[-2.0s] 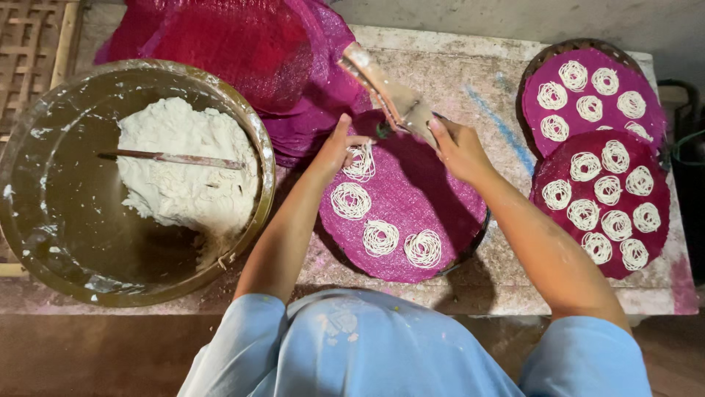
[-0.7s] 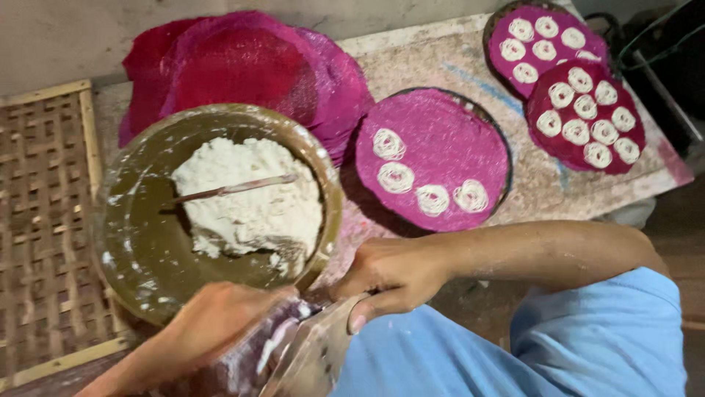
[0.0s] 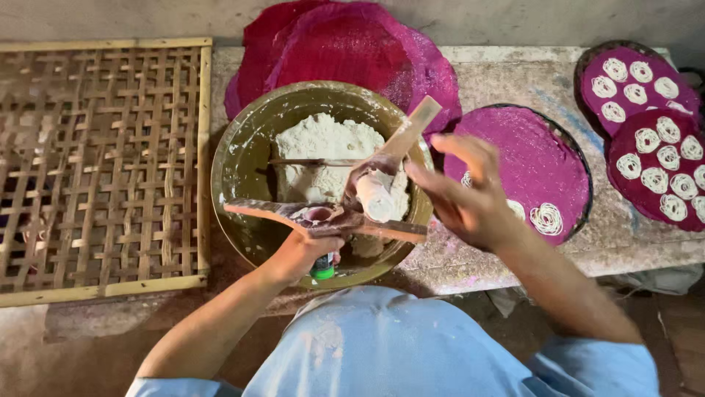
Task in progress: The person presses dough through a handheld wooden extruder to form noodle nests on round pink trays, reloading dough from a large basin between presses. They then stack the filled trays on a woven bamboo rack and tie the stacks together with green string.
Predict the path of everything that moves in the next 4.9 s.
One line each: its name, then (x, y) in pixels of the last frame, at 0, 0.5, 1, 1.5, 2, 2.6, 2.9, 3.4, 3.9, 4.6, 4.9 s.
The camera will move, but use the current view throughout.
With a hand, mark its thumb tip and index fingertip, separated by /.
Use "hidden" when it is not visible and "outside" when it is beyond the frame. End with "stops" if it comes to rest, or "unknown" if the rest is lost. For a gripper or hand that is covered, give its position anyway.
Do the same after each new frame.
wooden dough extruder: (347, 212) (335, 211) (270, 185) (321, 233) (289, 251) (217, 189) (262, 215) (263, 195) (297, 207) (274, 164) (257, 151)
flat dough spatula stick: (314, 162) (314, 162) (326, 162) (351, 149) (419, 100) (385, 202) (383, 216) (377, 245) (423, 190) (320, 156) (335, 175)
left hand: (343, 243)/(342, 247) (334, 244)/(337, 239) (288, 217)/(290, 199) (323, 233)/(308, 222) (299, 241)/(278, 223) (239, 171)/(208, 153) (271, 205)/(241, 192) (282, 204)/(254, 172) (319, 220)/(315, 186) (294, 176)/(277, 147) (284, 168)/(272, 139)
right hand: (429, 187)/(409, 175) (430, 208)/(387, 207) (361, 171)/(350, 155) (373, 171)/(371, 156) (411, 140)/(423, 130) (420, 219)/(417, 211) (356, 207)/(337, 202) (394, 247)/(376, 236) (359, 218)/(350, 209) (340, 183)/(320, 151) (355, 194)/(348, 176)

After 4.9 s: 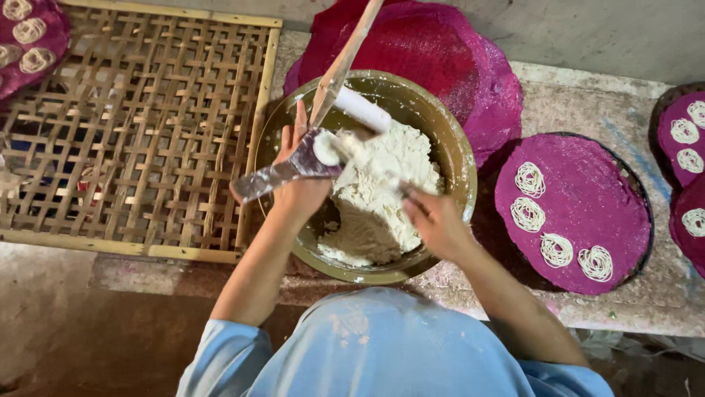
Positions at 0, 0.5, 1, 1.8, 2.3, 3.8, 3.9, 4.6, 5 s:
wooden dough extruder: (314, 143) (283, 113) (488, 239) outside (617, 194) (616, 177) (618, 184) (606, 149) (609, 143)
flat dough spatula stick: (386, 180) (352, 220) (356, 224) (362, 232) stops
left hand: (337, 164)/(331, 134) (308, 142)/(305, 130) (433, 261)/(439, 232) (672, 241)/(700, 178) (547, 131)/(562, 145) (567, 164)/(560, 152) (548, 135)/(571, 132) (530, 102)/(552, 115) (536, 99)/(565, 105)
right hand: (404, 202)/(399, 184) (390, 240)/(363, 213) (582, 238)/(603, 172) outside/(684, 278) (647, 215)/(635, 243) (660, 198)/(637, 225) (660, 200)/(633, 232) (644, 163)/(632, 190) (650, 157)/(635, 174)

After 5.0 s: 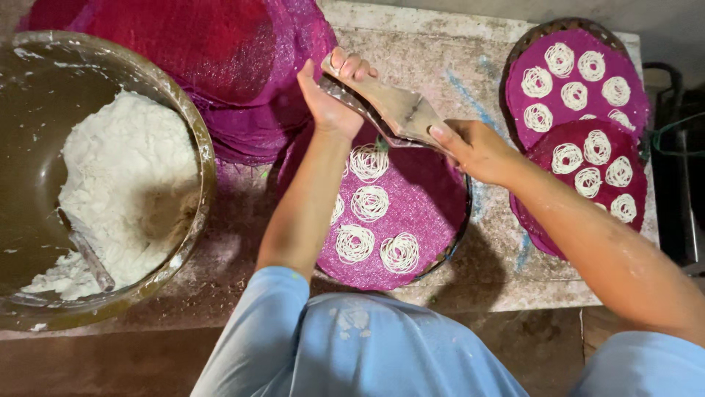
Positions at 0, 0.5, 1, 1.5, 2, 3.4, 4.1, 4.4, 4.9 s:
wooden dough extruder: (399, 114) (414, 103) (414, 101) (402, 84) (404, 73) (281, 351) (16, 277) outside outside
left hand: (310, 59)/(337, 67) (356, 119)/(353, 101) (342, 22)/(354, 40) (336, 21)/(341, 39) (331, 13)/(350, 23) (293, 391)/(321, 346) outside/(27, 283) outside outside
right hand: (438, 130)/(441, 148) (445, 130)/(448, 151) (449, 113)/(449, 148) (438, 96)/(441, 117) (444, 86)/(449, 108) (367, 380)/(372, 312) (132, 216)/(88, 227) (107, 230)/(100, 210) (159, 222)/(173, 211)

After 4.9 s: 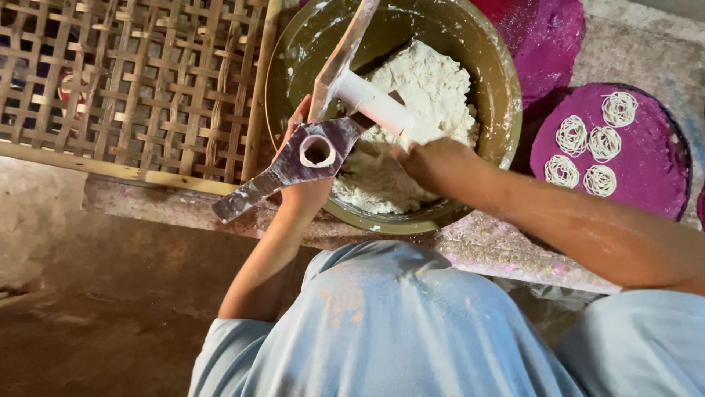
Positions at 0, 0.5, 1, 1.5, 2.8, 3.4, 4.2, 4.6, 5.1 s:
wooden dough extruder: (323, 127) (321, 121) (370, 142) (363, 116) (500, 140) (642, 241) outside (694, 201) (694, 176)
flat dough spatula stick: hidden (428, 220) (418, 185) (406, 139) hidden hidden (388, 175) stops
round pink mesh sheet with noodle nests: (608, 154) (608, 154) (608, 154) (608, 154) (608, 154) (608, 154) (556, 154) (621, 159) (621, 159)
round dark woven tray: (681, 149) (681, 149) (681, 149) (681, 149) (681, 149) (681, 149) (589, 242) (578, 248) (578, 248)
left hand: (344, 137)/(314, 100) (344, 126)/(316, 89) (401, 167)/(399, 122) (382, 135)/(379, 85) (435, 185)/(449, 174) (625, 259)/(645, 238) (497, 168)/(489, 138) (664, 122)/(681, 104) (654, 97)/(668, 104)
right hand: (411, 163)/(416, 157) (426, 225)/(409, 215) (430, 187)/(424, 169) (437, 165)/(426, 136) (584, 111)/(548, 47) (677, 279)/outside outside outside/(677, 246) outside/(685, 243)

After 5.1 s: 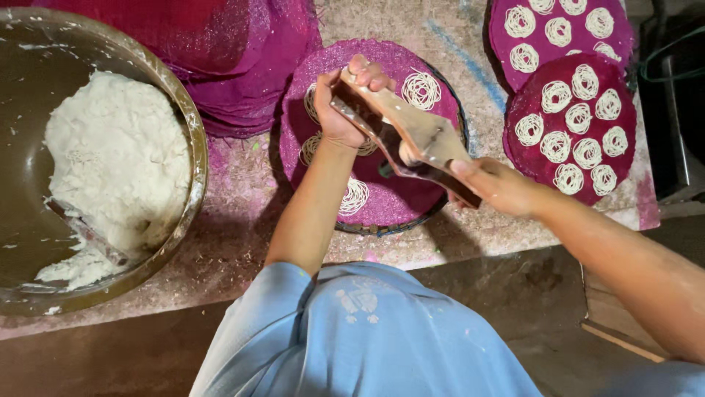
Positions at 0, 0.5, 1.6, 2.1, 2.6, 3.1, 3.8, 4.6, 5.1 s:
wooden dough extruder: (416, 138) (409, 133) (450, 126) (435, 116) (445, 115) (453, 101) (457, 167) (453, 158) (458, 144)
left hand: (334, 69)/(351, 73) (328, 66)/(346, 71) (376, 115)/(378, 87) (362, 45)/(385, 61) (366, 48)/(387, 60) (404, 80)/(416, 104) (370, 88)/(398, 105) (368, 88)/(388, 108) (401, 113)/(421, 137)
right hand: (457, 165)/(455, 202) (446, 158)/(450, 191) (488, 158)/(466, 188) (474, 139)/(474, 175) (480, 134)/(486, 172) (492, 128)/(489, 150) (496, 185)/(488, 219) (487, 174)/(487, 194) (493, 172)/(487, 177)

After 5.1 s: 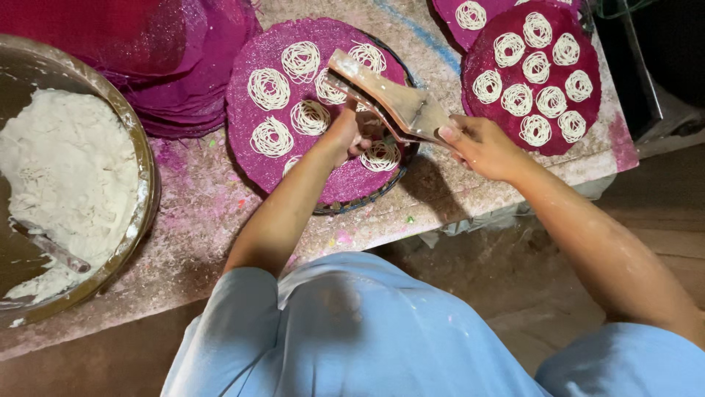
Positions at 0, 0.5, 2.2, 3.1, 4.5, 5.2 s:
wooden dough extruder: (405, 108) (447, 90) (458, 166) (458, 169) (39, 263) outside
round bright pink mesh sheet: hidden hidden outside (320, 112) (325, 103) (325, 103)
round red mesh sheet: (97, 31) (97, 31) outside outside stops
left hand: (350, 88)/(377, 110) (359, 165)/(372, 130) outside (378, 173)/(378, 154) outside/(24, 298) outside
right hand: (442, 129)/(441, 137) (477, 141)/(457, 154) (461, 204)/(442, 193) (461, 204)/(439, 195) (27, 194)/outside (91, 223)/(96, 215)

